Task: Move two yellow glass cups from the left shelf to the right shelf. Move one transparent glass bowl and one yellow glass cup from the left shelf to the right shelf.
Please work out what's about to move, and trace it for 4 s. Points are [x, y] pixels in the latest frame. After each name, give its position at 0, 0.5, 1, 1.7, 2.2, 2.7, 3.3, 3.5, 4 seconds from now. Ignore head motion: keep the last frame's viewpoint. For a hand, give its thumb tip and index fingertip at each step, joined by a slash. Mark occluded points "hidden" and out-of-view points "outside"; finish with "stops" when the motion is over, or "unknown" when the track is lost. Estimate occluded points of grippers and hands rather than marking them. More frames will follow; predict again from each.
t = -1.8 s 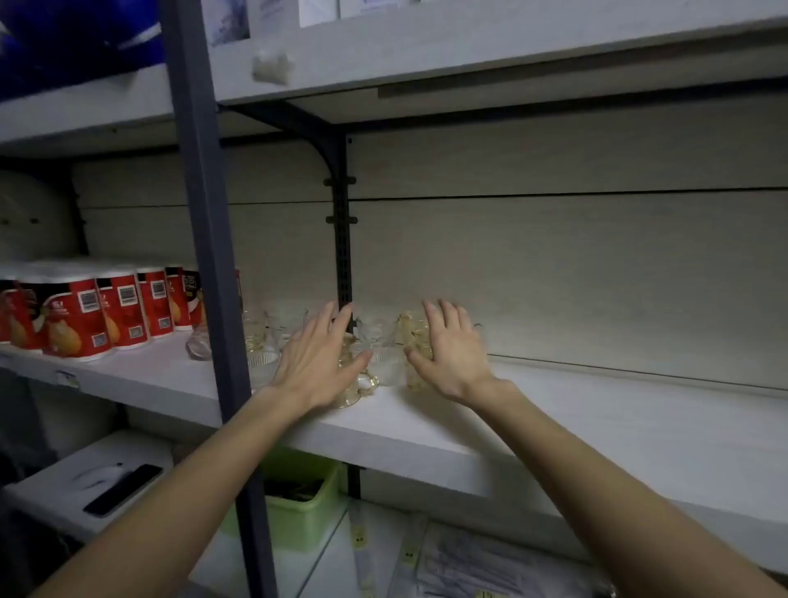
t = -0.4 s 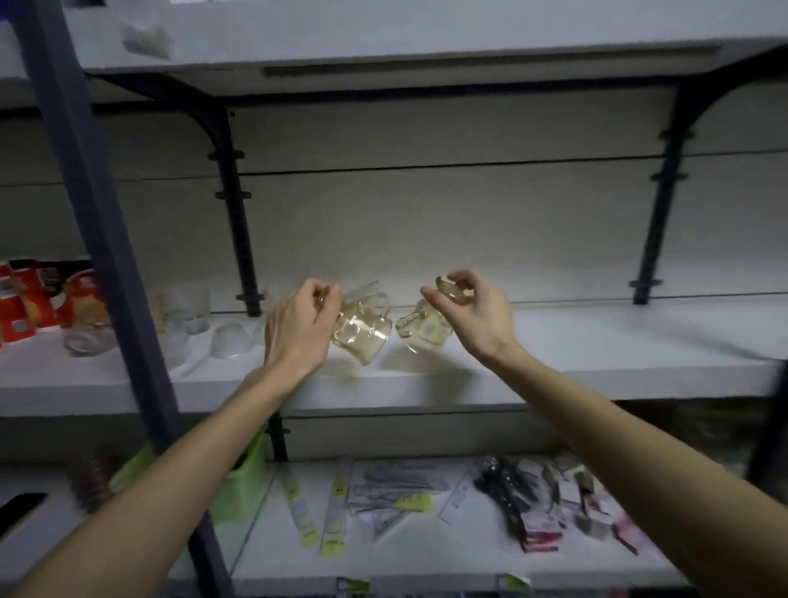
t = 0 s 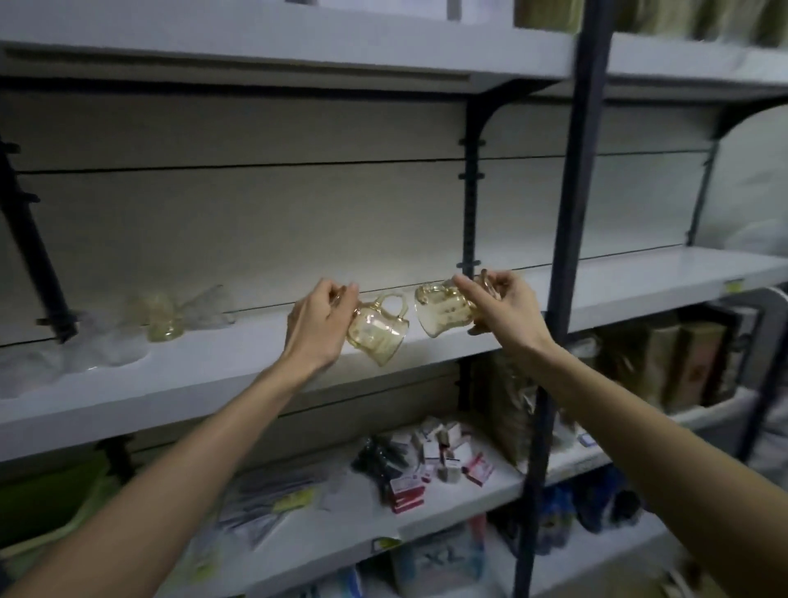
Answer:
yellow glass cup: [374, 330] [641, 308] [673, 263] [693, 229] [712, 245] [699, 243] [707, 242] stops
yellow glass cup: [446, 307] [711, 293] [782, 267] [741, 233] [742, 237] [726, 241] stops
left hand: [356, 282]/[352, 305] [641, 274]/[611, 281] [675, 248]/[653, 259] [691, 229]/[692, 232] [728, 251]/[707, 238] [715, 255]/[693, 240] [707, 240]/[681, 222] [692, 257]/[668, 236] [569, 330]/[537, 314]
right hand: [456, 278]/[476, 280] [737, 285]/[715, 294] [784, 272]/[769, 276] [728, 238]/[731, 233] [740, 245]/[738, 232] [729, 258]/[724, 239] [737, 232]/[741, 213] [705, 250]/[698, 232] [605, 331]/[582, 305]

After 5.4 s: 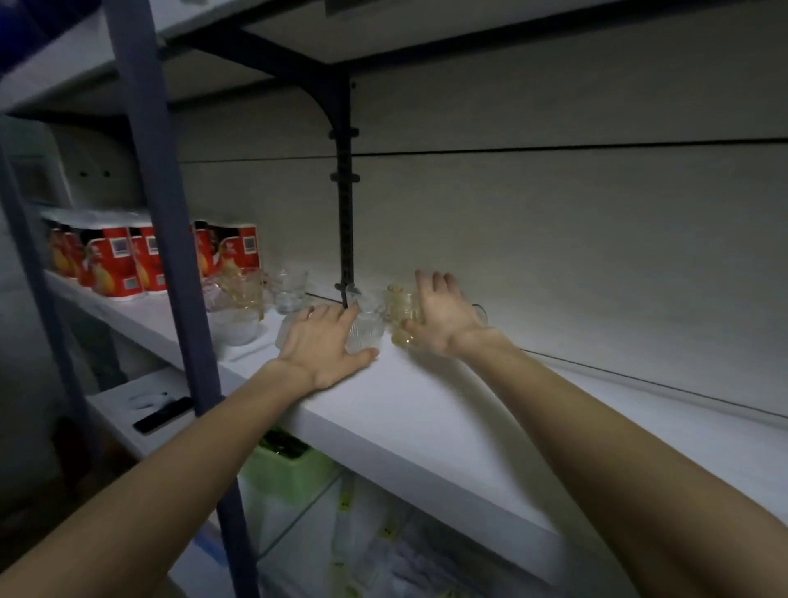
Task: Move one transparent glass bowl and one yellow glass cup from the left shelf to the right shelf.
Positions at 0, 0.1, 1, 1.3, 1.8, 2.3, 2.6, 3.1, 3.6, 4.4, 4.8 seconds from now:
yellow glass cup: [401, 316] [401, 316] [430, 331] [670, 433] hidden hidden hidden hidden hidden hidden hidden
ribbed transparent glass bowl: [364, 332] [364, 332] [360, 308] [489, 382] hidden hidden hidden hidden hidden hidden hidden
left hand: [377, 348]/[355, 301] [376, 345]/[356, 301] [385, 333]/[357, 297] [532, 433]/[483, 352] unknown
right hand: [404, 320]/[424, 274] [393, 307]/[422, 277] [408, 329]/[457, 296] [634, 437]/[756, 395] unknown

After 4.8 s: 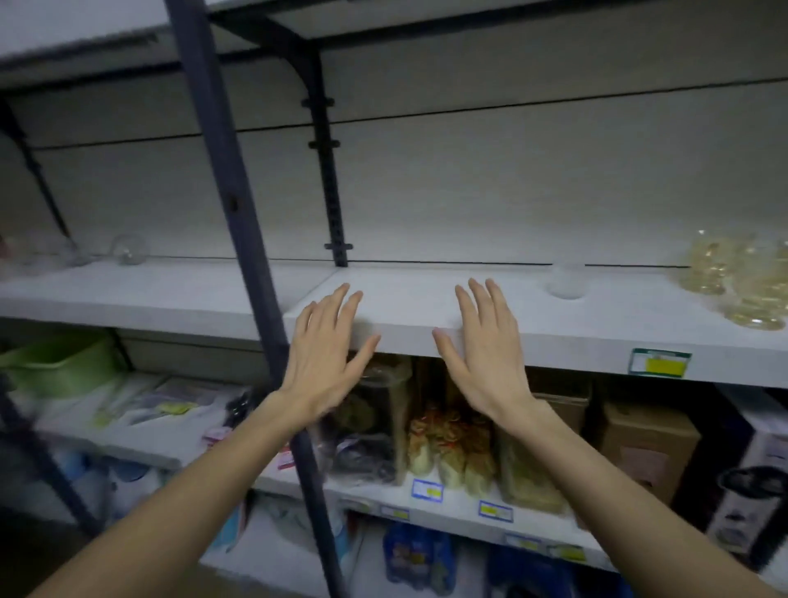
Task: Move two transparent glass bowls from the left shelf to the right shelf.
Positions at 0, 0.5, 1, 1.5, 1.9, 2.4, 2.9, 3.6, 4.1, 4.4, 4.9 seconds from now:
ribbed transparent glass bowl: [15, 269] [15, 269] [15, 269] [15, 269] [15, 269] [20, 270] [12, 247] [84, 305] [295, 312] [429, 284] [521, 278]
ribbed transparent glass bowl: [54, 264] [54, 264] [54, 264] [54, 264] [54, 264] [56, 273] [66, 248] [158, 318] [363, 344] [487, 292] [565, 287]
left hand: [375, 334]/[359, 297] [37, 394]/[22, 362] outside [4, 272]/outside [23, 272]/[16, 250] [26, 275]/[21, 259] [18, 254]/[15, 240] [80, 319]/[103, 271] [303, 316]/[318, 268] [439, 292]/[444, 254] [524, 288]/[521, 257]
right hand: [439, 328]/[462, 290] [126, 398]/[157, 351] [40, 286]/[63, 254] [37, 275]/[46, 247] [34, 268]/[39, 245] [28, 280]/[53, 261] [37, 257]/[72, 237] [128, 317]/[178, 296] [335, 331]/[406, 320] [460, 289]/[531, 270] [543, 288]/[593, 278]

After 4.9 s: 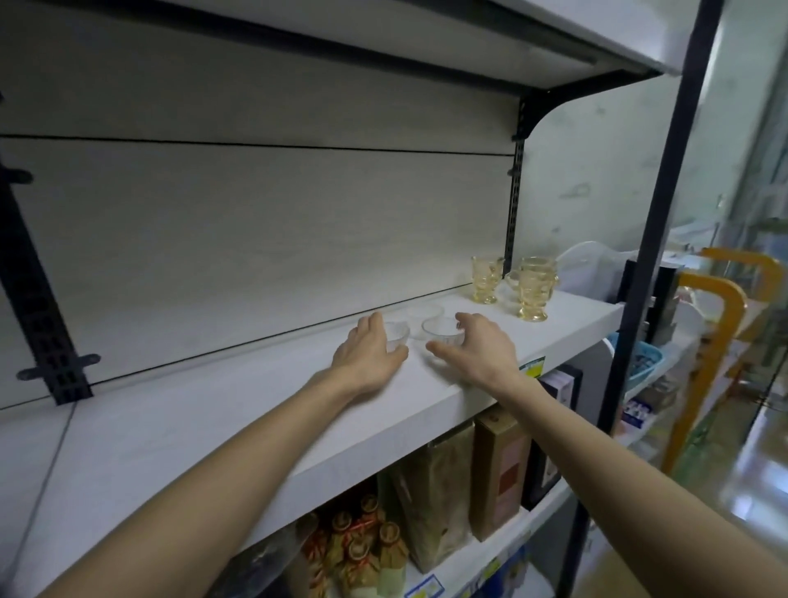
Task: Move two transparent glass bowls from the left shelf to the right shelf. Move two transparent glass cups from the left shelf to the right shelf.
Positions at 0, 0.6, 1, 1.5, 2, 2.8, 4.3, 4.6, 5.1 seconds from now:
transparent glass cup: hidden hidden hidden hidden hidden hidden hidden [219, 567] [321, 357]
transparent glass cup: hidden hidden hidden hidden hidden hidden outside [419, 577] [396, 358]
left hand: [403, 345]/[376, 311] [408, 349]/[357, 297] outside/[104, 574] unknown
right hand: [428, 340]/[455, 317] [445, 337]/[455, 296] [268, 530]/[263, 449] unknown

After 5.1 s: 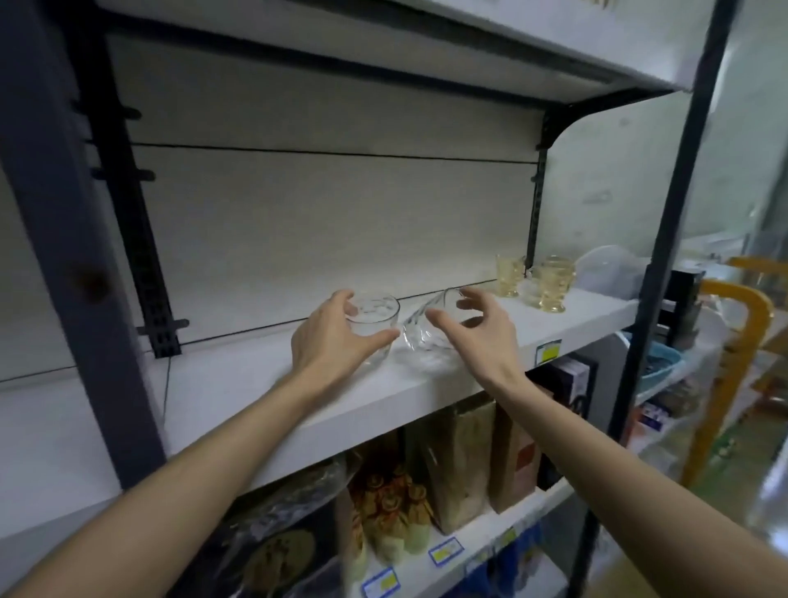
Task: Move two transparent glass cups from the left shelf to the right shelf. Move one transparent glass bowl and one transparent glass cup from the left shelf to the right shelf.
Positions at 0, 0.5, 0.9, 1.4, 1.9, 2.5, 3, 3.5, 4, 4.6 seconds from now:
transparent glass cup: [372, 324] [323, 332] [323, 337] hidden hidden hidden hidden hidden hidden hidden
transparent glass cup: [436, 325] [389, 317] [370, 325] [374, 312] stops
left hand: [399, 327]/[352, 288] [352, 325]/[297, 298] [355, 331]/[280, 296] [215, 426]/[173, 357] unknown
right hand: [431, 306]/[462, 283] [375, 304]/[388, 284] [358, 311]/[370, 282] [304, 368]/[316, 301] unknown

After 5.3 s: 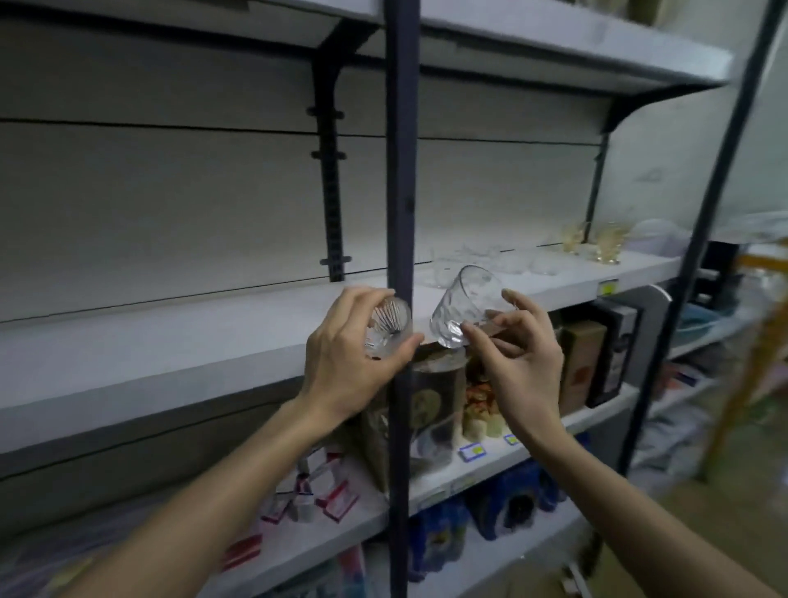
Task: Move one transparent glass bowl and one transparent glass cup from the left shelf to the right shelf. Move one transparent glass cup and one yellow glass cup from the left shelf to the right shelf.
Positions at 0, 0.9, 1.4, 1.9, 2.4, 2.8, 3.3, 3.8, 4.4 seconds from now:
ribbed transparent glass bowl: [385, 325] [466, 253] [482, 249] [549, 265] [539, 269] [539, 269] hidden hidden hidden
transparent glass cup: [465, 306] [508, 236] [490, 266] [490, 266] [490, 266] [490, 266] hidden hidden hidden
left hand: [418, 335]/[393, 294] [483, 258]/[460, 240] [499, 252]/[479, 234] [569, 268]/[545, 250] [565, 275]/[549, 254] [443, 333]/[421, 300] [16, 467]/outside outside outside
right hand: [468, 329]/[485, 330] [510, 235]/[523, 241] [505, 262]/[506, 237] [582, 261]/[575, 251] [584, 276]/[579, 256] [478, 344]/[464, 311] [190, 419]/[172, 367] outside outside

